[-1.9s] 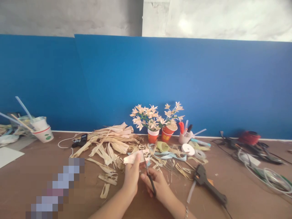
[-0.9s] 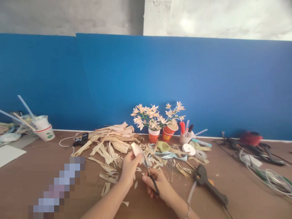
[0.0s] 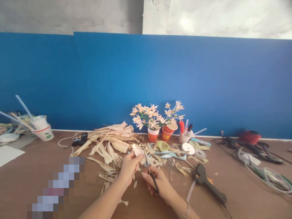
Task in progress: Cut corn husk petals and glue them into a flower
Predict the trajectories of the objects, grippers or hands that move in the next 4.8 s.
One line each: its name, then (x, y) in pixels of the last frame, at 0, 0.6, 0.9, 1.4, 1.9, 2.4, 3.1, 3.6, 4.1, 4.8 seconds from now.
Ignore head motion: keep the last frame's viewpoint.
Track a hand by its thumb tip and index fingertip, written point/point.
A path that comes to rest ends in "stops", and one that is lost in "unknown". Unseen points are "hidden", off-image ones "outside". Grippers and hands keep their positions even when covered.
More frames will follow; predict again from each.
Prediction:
black-handled scissors: (149, 172) (150, 171) (151, 172) (152, 172) (151, 172) (152, 174) (152, 175) stops
left hand: (144, 155)/(143, 157) (145, 156)/(143, 157) (144, 156)/(141, 151) (144, 156)/(141, 150) (143, 151)/(140, 150) (142, 149)/(140, 151) (142, 150)/(140, 153) (142, 151)/(140, 156) stops
right hand: (142, 173)/(145, 178) (144, 172)/(148, 178) (144, 174)/(149, 179) (146, 174)/(151, 180) (144, 175)/(149, 179) (145, 177)/(149, 182) (146, 181)/(151, 185) (146, 186)/(151, 187) stops

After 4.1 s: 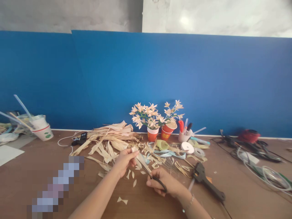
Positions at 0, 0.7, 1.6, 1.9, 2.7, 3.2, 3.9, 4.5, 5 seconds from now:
right hand: (146, 185)/(151, 186) (146, 184)/(150, 186) (145, 185)/(150, 186) (146, 186)/(151, 187) (145, 189)/(150, 188) (145, 191)/(153, 191) (145, 185)/(151, 187) (145, 180)/(151, 183) (146, 177)/(151, 181)

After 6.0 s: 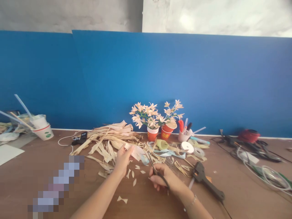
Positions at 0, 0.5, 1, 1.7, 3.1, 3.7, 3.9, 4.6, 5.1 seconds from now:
wide pale corn husk piece: (136, 152) (145, 162) (129, 150) (117, 145) stops
left hand: (135, 145)/(134, 147) (146, 155)/(143, 156) (130, 145)/(129, 146) (128, 154)/(130, 155) (141, 167)/(144, 169) (142, 168)/(145, 171) (143, 168)/(146, 169) (145, 167)/(145, 171) (141, 163)/(142, 168)
right hand: (149, 178)/(150, 176) (146, 167)/(152, 161) (147, 172)/(148, 165) (158, 172)/(156, 162) unknown

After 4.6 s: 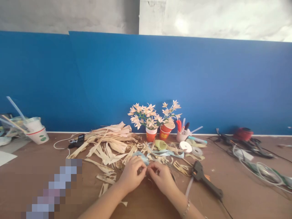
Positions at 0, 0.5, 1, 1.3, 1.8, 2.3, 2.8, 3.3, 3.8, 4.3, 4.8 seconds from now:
left hand: (144, 168)/(144, 172) (140, 164)/(141, 169) (144, 167)/(146, 169) (143, 168)/(145, 172) (139, 166)/(142, 170) (142, 172)/(144, 171) (137, 170)/(144, 167) (140, 168)/(147, 167) stops
right hand: (149, 168)/(148, 173) (154, 166)/(153, 169) (150, 166)/(149, 169) (150, 168)/(148, 171) (151, 167)/(149, 170) (155, 167)/(150, 170) (150, 171)/(145, 172) (149, 166)/(150, 171) (150, 169)/(147, 169) (155, 165)/(153, 168) (149, 167)/(148, 171)

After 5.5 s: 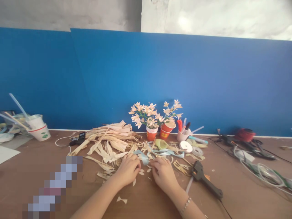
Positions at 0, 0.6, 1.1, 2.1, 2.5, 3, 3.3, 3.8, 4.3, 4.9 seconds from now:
left hand: (139, 168)/(140, 170) (140, 175)/(141, 175) (142, 170)/(144, 170) (142, 168)/(143, 172) (140, 165)/(142, 169) (138, 164)/(140, 167) (139, 168)/(140, 168) (139, 170)/(141, 172) (145, 168)/(147, 169) (143, 168)/(144, 171)
right hand: (155, 167)/(149, 167) (150, 172)/(146, 174) (149, 171)/(147, 174) (150, 168)/(148, 172) (155, 163)/(153, 166) (153, 165)/(152, 168) (155, 167)/(152, 169) (151, 170)/(146, 170) (150, 165)/(151, 171) (150, 168)/(148, 172)

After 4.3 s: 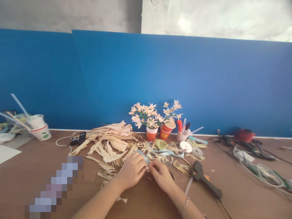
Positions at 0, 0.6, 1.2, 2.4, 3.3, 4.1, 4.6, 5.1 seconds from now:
small corn husk petal: (134, 182) (134, 182) (134, 182) (134, 182) (134, 182) (134, 182) (142, 164) (145, 164)
left hand: (145, 168)/(147, 169) (143, 168)/(144, 171) (142, 165)/(142, 168) (140, 170)/(140, 169) (143, 167)/(145, 170) (134, 153)/(135, 161) (139, 159)/(139, 165) (142, 163)/(142, 166)
right hand: (150, 165)/(151, 171) (150, 168)/(148, 172) (153, 165)/(150, 165) (154, 166)/(148, 163) (151, 167)/(150, 171) (139, 180)/(137, 180) (146, 168)/(144, 171) (147, 165)/(146, 163)

